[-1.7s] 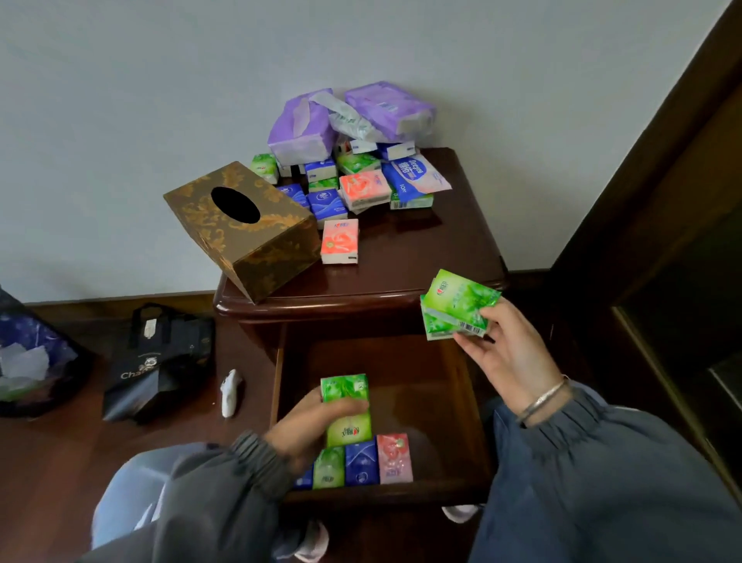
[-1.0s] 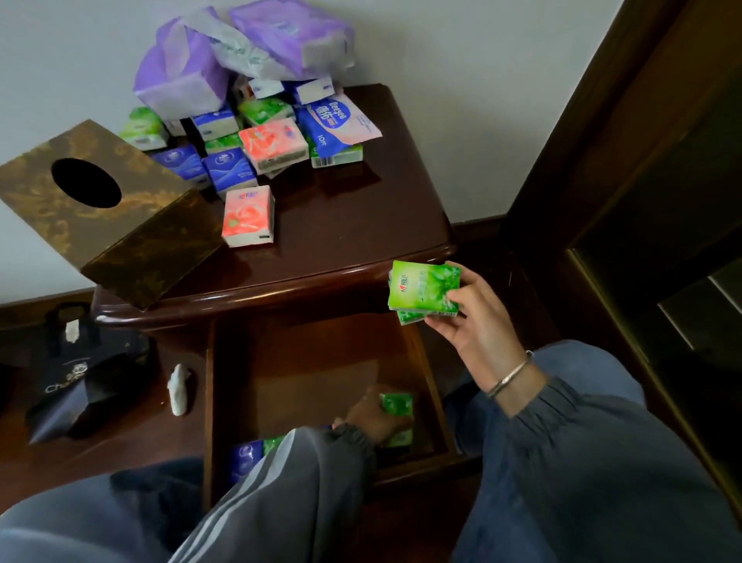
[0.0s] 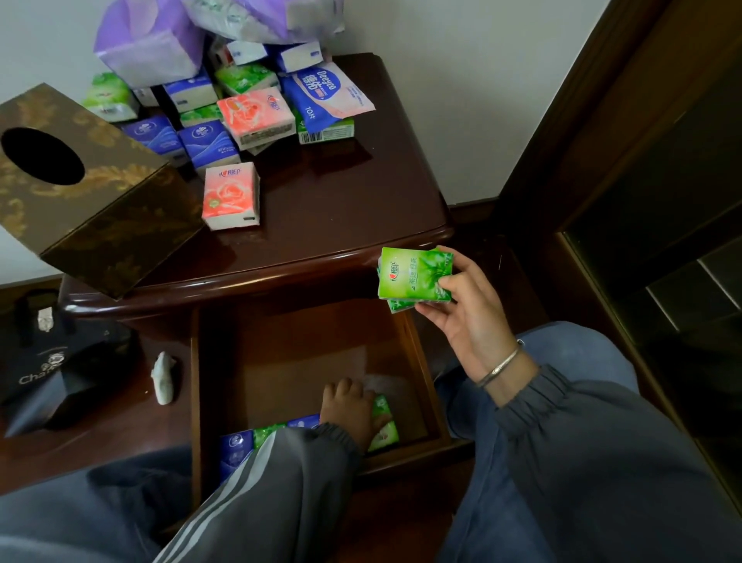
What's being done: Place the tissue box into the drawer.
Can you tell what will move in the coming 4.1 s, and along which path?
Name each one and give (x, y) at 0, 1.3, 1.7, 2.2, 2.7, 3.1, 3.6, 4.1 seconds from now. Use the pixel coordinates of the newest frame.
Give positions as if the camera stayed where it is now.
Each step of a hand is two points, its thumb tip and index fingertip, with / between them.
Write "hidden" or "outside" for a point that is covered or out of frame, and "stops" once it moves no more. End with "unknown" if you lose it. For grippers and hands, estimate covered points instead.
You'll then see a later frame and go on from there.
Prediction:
pair of green tissue packs: (415, 276) (143, 456) (131, 512) (190, 423) (242, 465) (250, 448) (269, 410) (387, 388)
left hand: (389, 413)/(371, 391) (70, 385)/(239, 356) (140, 413)/(232, 375) (217, 407)/(233, 367) (238, 438)/(281, 390) (264, 431)/(282, 393) (277, 389)/(274, 381) (256, 392)/(225, 378)
right hand: (439, 282)/(432, 251) (221, 443)/(198, 400) (228, 491)/(191, 485) (267, 372)/(270, 327) (272, 397)/(231, 380) (275, 395)/(247, 372) (279, 390)/(278, 375) (383, 380)/(399, 376)

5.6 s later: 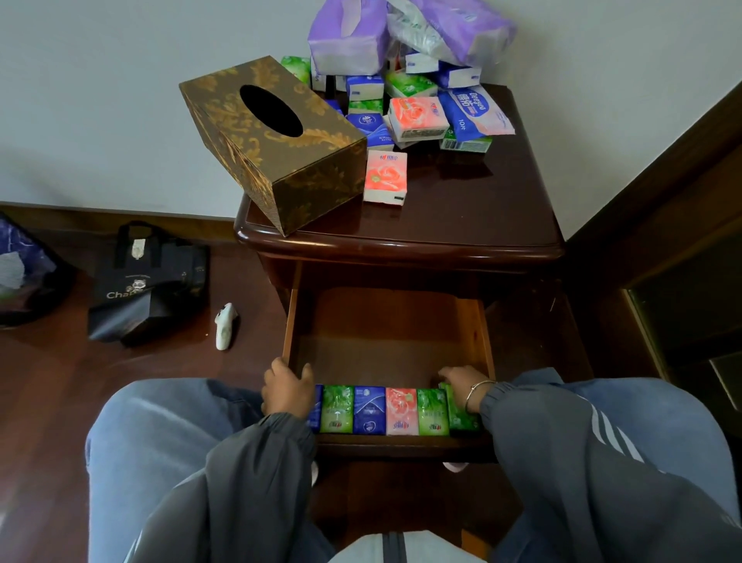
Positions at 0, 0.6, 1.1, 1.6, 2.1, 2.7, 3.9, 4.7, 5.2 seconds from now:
pink tissue pack: (385, 176) (385, 176) (385, 176) (392, 185) (400, 192) (393, 207) (390, 272) (343, 224) (343, 226)
pink tissue pack: (417, 116) (417, 116) (417, 116) (417, 116) (417, 116) (415, 114) (379, 232) (369, 236) (368, 239)
blue tissue pack: (371, 131) (371, 131) (371, 131) (371, 131) (371, 131) (371, 131) (371, 131) (397, 140) (413, 145)
blue tissue pack: (334, 107) (334, 107) (334, 107) (334, 107) (334, 107) (334, 107) (334, 107) (331, 104) (368, 138)
left hand: (306, 363)/(287, 365) (302, 359)/(289, 365) (383, 254)/(371, 242) (418, 182)/(394, 146) (399, 218)/(398, 199) (403, 216)/(371, 178) (350, 188)/(411, 229) (368, 215)/(375, 228) (367, 218)/(375, 231)
right hand: (457, 389)/(439, 372) (445, 398)/(433, 380) (498, 220)/(488, 200) (468, 210)/(481, 185) (470, 188)/(479, 165) (420, 127)/(413, 92) (443, 249)/(402, 183) (339, 127)/(327, 113) (397, 167)/(373, 142)

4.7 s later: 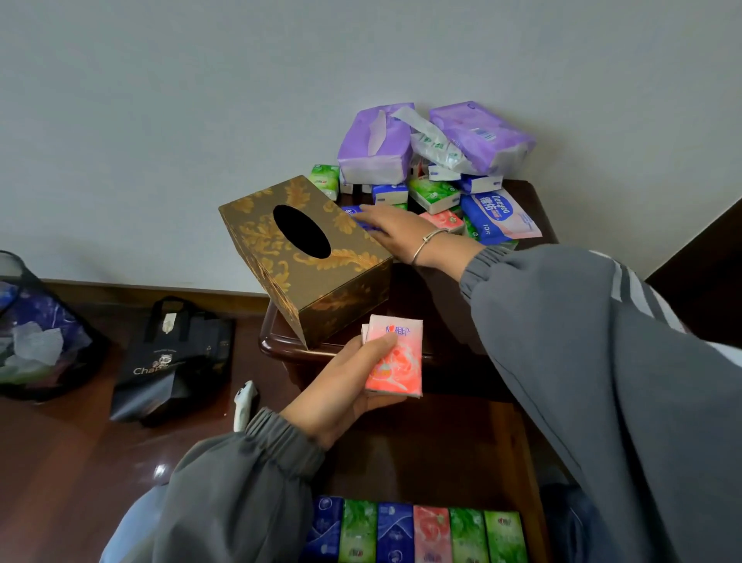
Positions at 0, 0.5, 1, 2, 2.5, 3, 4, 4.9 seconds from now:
pink tissue pack: (369, 342) (369, 345) (369, 345) (368, 348) (344, 358) (319, 384) (220, 464) (235, 451)
pink tissue pack: (395, 355) (395, 358) (395, 356) (396, 359) (375, 374) (350, 401) (247, 467) (262, 455)
blue tissue pack: (422, 245) (438, 250) (472, 287) (475, 289) (437, 281) (426, 285) (346, 448) (334, 463)
blue tissue pack: (357, 216) (393, 247) (432, 310) (432, 310) (432, 310) (418, 308) (336, 460) hidden
left hand: (394, 339)/(401, 341) (394, 341)/(401, 343) (392, 337)/(401, 345) (394, 339)/(396, 337) (372, 353)/(378, 348) (351, 380)/(358, 369) (250, 448)/(256, 464) (265, 437)/(272, 446)
right hand: (365, 235)/(354, 220) (423, 272)/(398, 247) (446, 290)/(444, 255) (468, 307)/(493, 275) (413, 279)/(457, 263) (411, 309)/(452, 263) (333, 472)/(360, 425) (333, 455)/(340, 465)

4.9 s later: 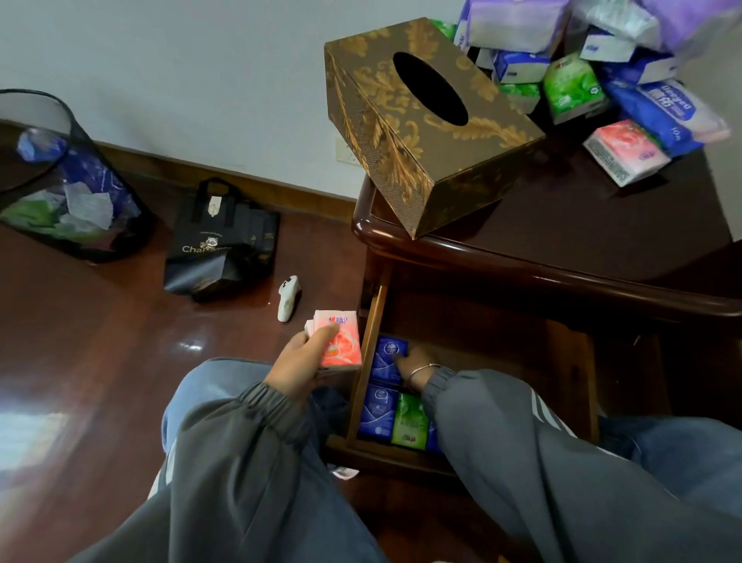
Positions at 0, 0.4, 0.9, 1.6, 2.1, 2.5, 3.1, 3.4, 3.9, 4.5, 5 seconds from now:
pink tissue pack: (313, 331) (347, 332) (441, 358) hidden hidden hidden hidden hidden hidden hidden hidden
pink tissue pack: (339, 339) (370, 345) (446, 349) (427, 370) (423, 372) (417, 372) (417, 382) (415, 369) stops
left hand: (340, 324)/(342, 333) (370, 332)/(356, 330) (382, 339)/(360, 327) (385, 355)/(374, 342) (385, 356)/(372, 342) (386, 356)/(372, 343) (374, 368)/(373, 344) (374, 369)/(372, 343) (372, 371)/(372, 348) (561, 324)/(570, 290) (600, 80)/(607, 46)
right hand: (388, 353)/(392, 363) (399, 335)/(395, 346) (449, 355)/(451, 353) (428, 357)/(441, 331) (422, 371)/(437, 362) (426, 375)/(432, 383) (390, 344)/(391, 338) (435, 343)/(438, 335) (433, 362)/(437, 355) (705, 232)/(714, 207) (626, 200)/(656, 174)

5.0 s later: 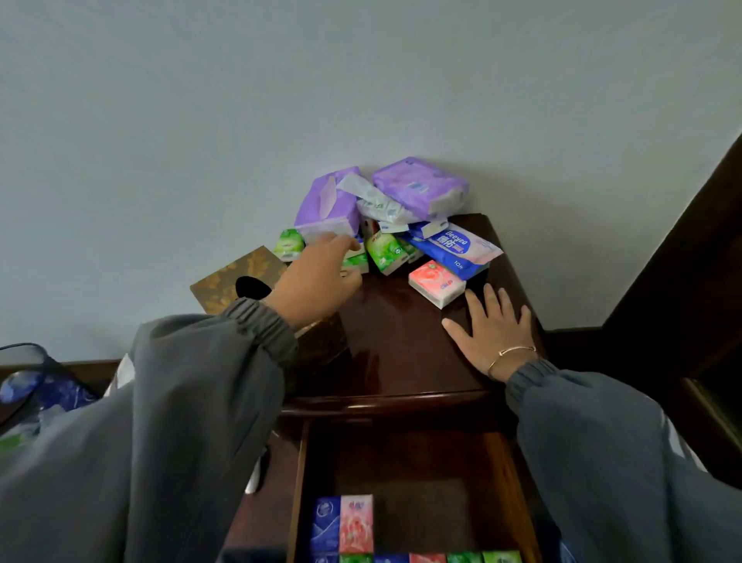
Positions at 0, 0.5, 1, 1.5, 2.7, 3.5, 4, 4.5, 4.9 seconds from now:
green tissue pack: (386, 252) (386, 252) (386, 248) (408, 277) (415, 285) (415, 285) (418, 293) (420, 311) (420, 314)
stacked blue and green tissue packs: (355, 258) (355, 258) (355, 258) (355, 258) (349, 248) (395, 321) (395, 336) (379, 336) (371, 336)
pink tissue pack: (436, 283) (436, 283) (436, 283) (440, 291) (440, 290) (463, 297) (459, 298) (455, 299) (472, 308)
left hand: (353, 270)/(357, 247) (368, 244)/(364, 233) (403, 292)/(393, 244) (403, 282)/(393, 269) (365, 252)/(335, 254) (413, 336)/(363, 321) (401, 357)/(365, 322) (387, 364)/(349, 333) (377, 364)/(341, 334)
right hand: (447, 318)/(469, 289) (446, 317)/(469, 286) (445, 316)/(469, 286) (436, 321)/(445, 276) (439, 322)/(440, 287) (447, 317)/(452, 277) (425, 313)/(420, 277) (429, 326)/(431, 284) (459, 328)/(480, 295)

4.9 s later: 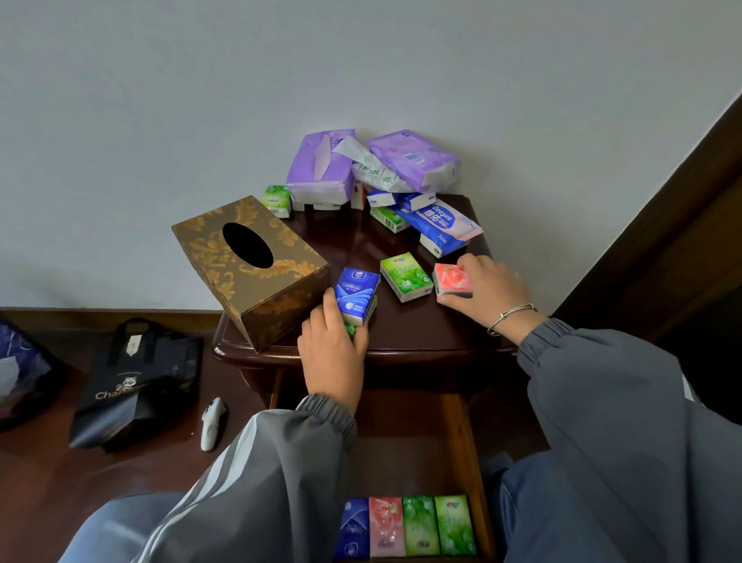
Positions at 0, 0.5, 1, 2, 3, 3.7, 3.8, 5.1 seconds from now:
green tissue pack: (406, 276) (406, 276) (406, 276) (392, 282) (367, 468) (368, 472) (367, 472) (366, 485)
stacked blue and green tissue packs: (356, 297) (354, 300) (354, 300) (353, 300) (276, 453) (277, 437) (279, 438) (355, 439)
pink tissue pack: (452, 280) (458, 303) (405, 266) (402, 264) (382, 452) (386, 474) stops
left hand: (360, 324)/(327, 292) (369, 315)/(326, 294) (362, 320)/(326, 295) (362, 317)/(327, 294) (284, 466)/(252, 446) (285, 446)/(258, 428) (286, 447)/(260, 428) (260, 472)/(238, 478)
right hand: (439, 298)/(460, 269) (460, 319)/(447, 280) (432, 263)/(385, 253) (389, 283)/(421, 247) (365, 470)/(394, 441) (375, 457)/(376, 449) (373, 458)/(376, 454) (350, 440)/(362, 423)

